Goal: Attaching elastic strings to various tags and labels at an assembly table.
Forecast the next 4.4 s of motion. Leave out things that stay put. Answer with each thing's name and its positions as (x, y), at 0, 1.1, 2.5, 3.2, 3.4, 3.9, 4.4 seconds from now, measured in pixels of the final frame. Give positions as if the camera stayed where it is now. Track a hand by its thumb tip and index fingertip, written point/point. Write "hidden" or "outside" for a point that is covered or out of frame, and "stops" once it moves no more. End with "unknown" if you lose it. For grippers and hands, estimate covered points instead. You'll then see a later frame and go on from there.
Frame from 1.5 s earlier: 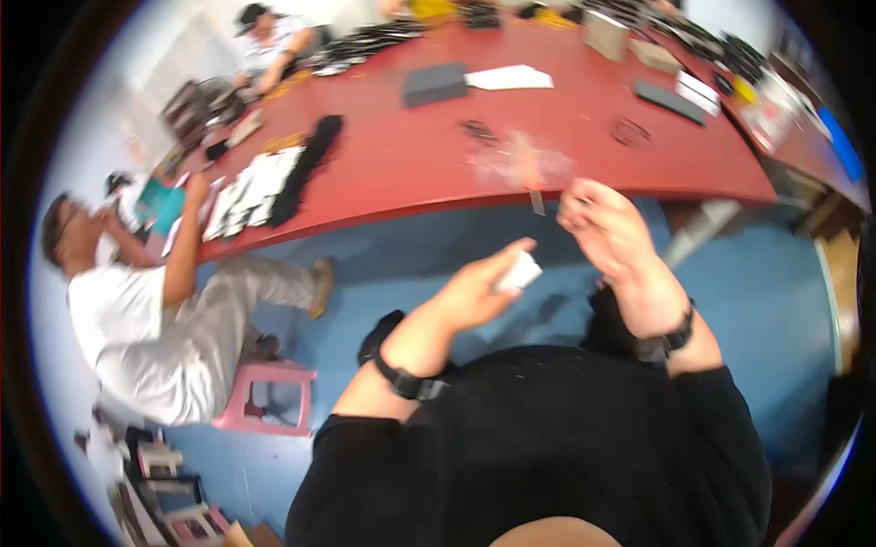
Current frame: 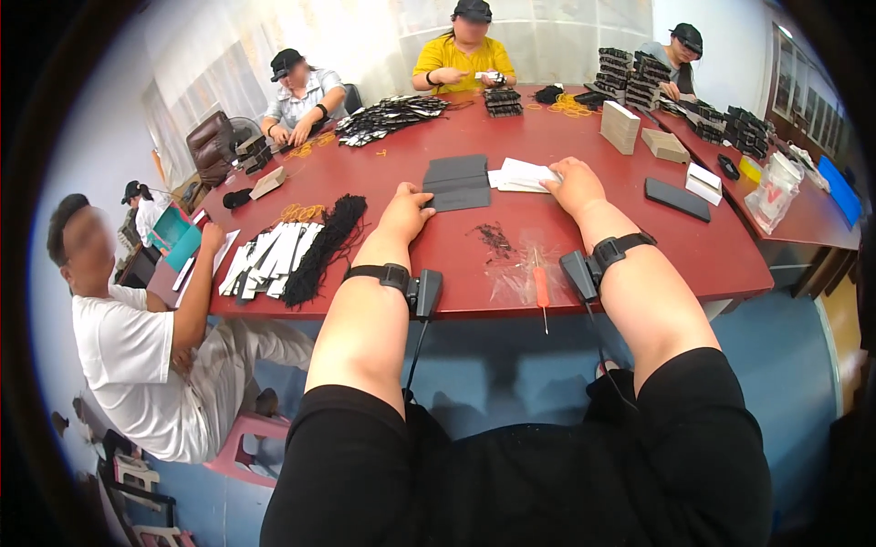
black paper tag: (458, 201) (563, 352) (548, 334) hidden hidden hidden hidden
white paper tag: (531, 171) (607, 346) (559, 332) (539, 327) stops
black elastic string: (641, 243) (641, 243) (636, 239) (674, 233) (647, 228) (549, 318) (532, 321)
black elastic string: (641, 246) (641, 246) (641, 246) (668, 253) (634, 258) stops
left hand: (431, 211)/(428, 195) (536, 333)/(535, 315) (526, 330)/(535, 305) (514, 340)/(515, 320) (535, 338)/(533, 303) (520, 332)/(525, 348) (488, 338)/(496, 345)
right hand: (544, 184)/(553, 170) (617, 366)/(625, 358) (657, 249)/(661, 239) (686, 201)/(686, 192) (668, 213)/(669, 200) (597, 295)/(598, 286) (569, 315)/(574, 310)

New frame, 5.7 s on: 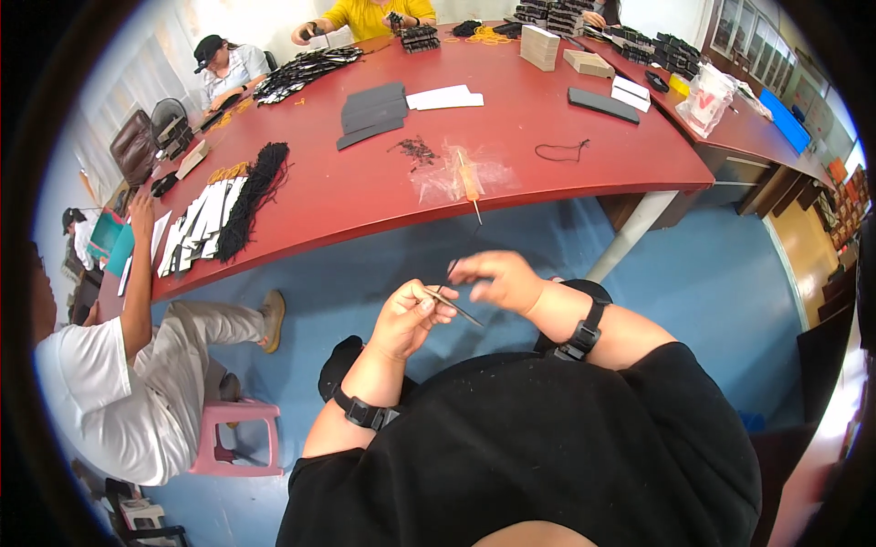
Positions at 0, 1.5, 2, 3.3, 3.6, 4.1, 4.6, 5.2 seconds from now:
black elastic string: (446, 279) (478, 252) (494, 259) hidden hidden hidden hidden hidden
black paper tag: hidden hidden hidden (347, 104) (522, 217) (536, 211) (479, 204) (495, 219)
white paper tag: hidden hidden hidden (445, 60) (538, 88) (530, 248) (504, 230) (489, 221)
left hand: (430, 300)/(430, 303) (484, 298)/(485, 286) (470, 300)/(467, 298) (320, 133)/(316, 121) (457, 260)/(458, 219) (467, 240)/(481, 208) (458, 228)/(466, 201) (464, 226)/(480, 201)
right hand: (461, 289)/(449, 271) (482, 258)/(471, 258) (527, 247)/(521, 245) (468, 74)/(476, 64) (565, 135)/(571, 116) (554, 269)/(576, 241) (521, 262)/(542, 236) (573, 148)/(575, 146)

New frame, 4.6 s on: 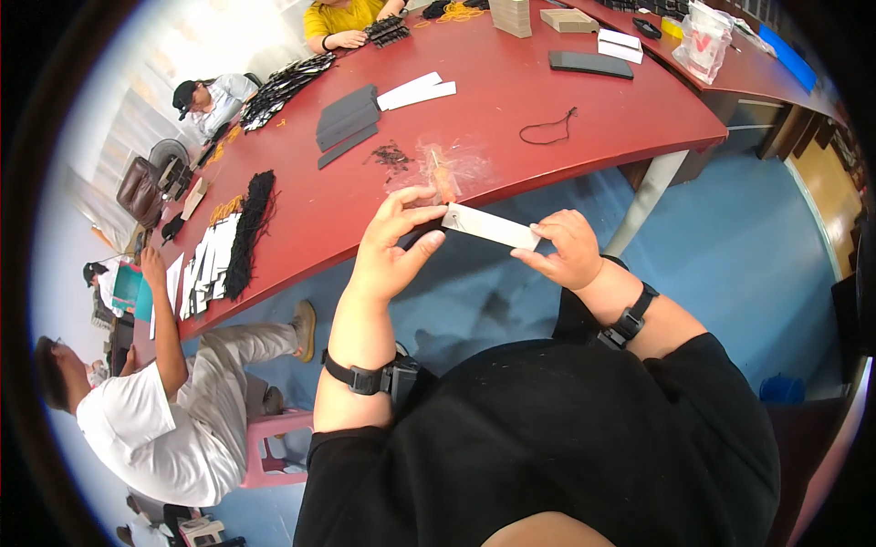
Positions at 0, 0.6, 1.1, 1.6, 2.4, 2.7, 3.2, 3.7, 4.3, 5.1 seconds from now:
black paper tag: (423, 232) (448, 243) (438, 259) (438, 259) (438, 259) (438, 259) (436, 278) (406, 311) (434, 355) (425, 362)
white paper tag: (491, 227) (470, 224) (453, 228) (453, 228) (453, 228) (453, 228) (459, 246) (446, 280) (449, 318) (450, 318)
black elastic string: (547, 130) (545, 131) (495, 255) (456, 246) (447, 226) (449, 226) (455, 240) (433, 288) (449, 277) (445, 274)
left hand: (439, 237)/(441, 207) (447, 232)/(457, 203) (502, 278)/(528, 252) (448, 248)/(469, 263) (410, 243)/(418, 245) (402, 262)/(413, 265) (421, 295)/(427, 281) (436, 312)/(437, 272) (440, 308)/(448, 302) (436, 285)/(433, 265)
right hand: (517, 257)/(534, 228) (560, 120)/(562, 117) (496, 231)/(492, 220) (497, 295)/(488, 287) (467, 214)/(468, 218) (475, 215)/(478, 211) (464, 241)/(459, 235) (464, 280)/(457, 269) (462, 229)/(460, 239) (454, 283)/(437, 260)

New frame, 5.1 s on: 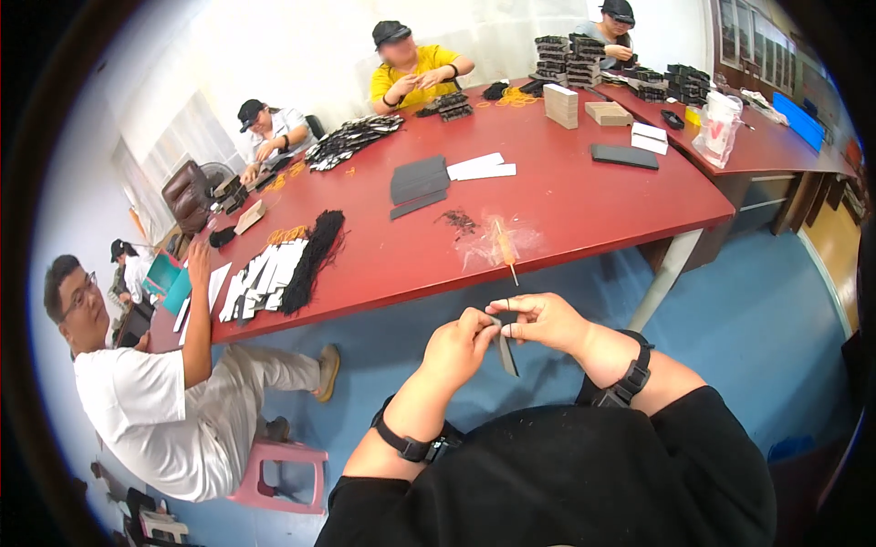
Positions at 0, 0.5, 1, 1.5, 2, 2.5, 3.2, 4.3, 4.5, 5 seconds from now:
white paper tag: (504, 353) (522, 383) (510, 357) (513, 349) (438, 310) (271, 265) hidden hidden hidden hidden
black elastic string: (498, 321) (506, 344) (511, 306) (524, 303) (472, 293) hidden hidden hidden hidden hidden
left hand: (488, 332)/(487, 314) (497, 340)/(494, 334) (511, 355)/(509, 335) (521, 352)/(532, 332) (460, 325)/(456, 289) (283, 264)/(268, 249) (293, 277)/(276, 262) (283, 272)/(273, 260) (290, 269)/(279, 270) (284, 263)/(275, 258)
right hand: (505, 329)/(492, 309) (504, 343)/(497, 342) (527, 271)/(516, 277) (545, 239)/(541, 232) (575, 172)/(566, 160) (557, 224)/(553, 204) (569, 221)/(563, 200) (547, 237)/(542, 199) (439, 245)/(407, 203) (298, 268)/(306, 242)

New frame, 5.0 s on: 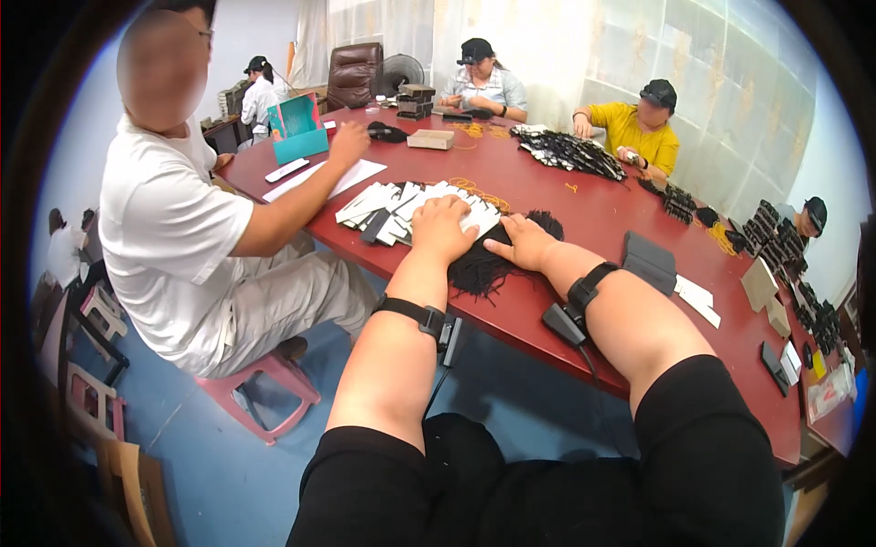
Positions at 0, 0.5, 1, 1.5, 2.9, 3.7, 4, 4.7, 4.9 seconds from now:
bundle of black strings: (501, 252) (520, 265) (537, 270) (549, 276) (554, 283) (584, 288) stops
black paper tag: hidden hidden hidden hidden hidden (649, 289) (639, 287) (709, 401) (700, 473)
white paper tag: hidden hidden hidden hidden (703, 308) (703, 308) (691, 302) (752, 321) (746, 405)
left hand: (471, 226)/(464, 212) (451, 213)/(445, 206) (455, 228)/(444, 203) (554, 314)/(545, 269) (537, 277)/(529, 275) (624, 280)/(620, 268) (609, 283)/(604, 268) (673, 349)/(682, 328) (680, 441)/(691, 431)
right hand: (484, 246)/(502, 222) (541, 271)/(540, 252) (542, 240)/(529, 225) (512, 219)/(514, 235) (536, 245)/(527, 235) (716, 332)/(720, 310) (696, 320)/(700, 308) (757, 336)/(753, 328) (746, 427)/(738, 421)

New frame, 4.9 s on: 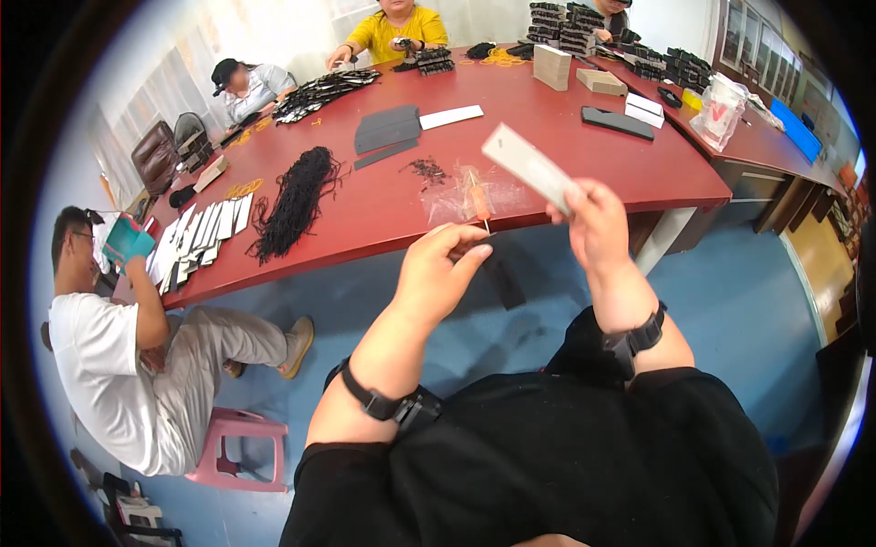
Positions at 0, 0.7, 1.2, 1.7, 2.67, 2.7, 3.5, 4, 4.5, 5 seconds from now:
black paper tag: (502, 275) (506, 282) (515, 246) stops
white paper tag: (531, 167) (518, 270) (509, 258) (509, 262) (501, 247) stops
black elastic string: hidden hidden hidden hidden (328, 176) (379, 221) (475, 221) (467, 236) (466, 255) (471, 262)
left hand: (482, 254)/(486, 237) (480, 248)/(485, 237) (460, 238)/(454, 223) (329, 253)/(311, 233) (299, 95)/(309, 78) (364, 150)/(381, 128) (431, 209)/(429, 193) (405, 235)/(401, 221) (451, 259)/(444, 251) (461, 270)/(437, 280)
right hand: (572, 190)/(559, 191) (547, 285)/(540, 287) (533, 277)/(528, 280) (526, 278)/(521, 280) (556, 256)/(546, 240) (564, 253)/(552, 228) (524, 231)/(517, 231) (527, 237)/(523, 238) (481, 270)/(487, 274) (481, 269)/(487, 268)

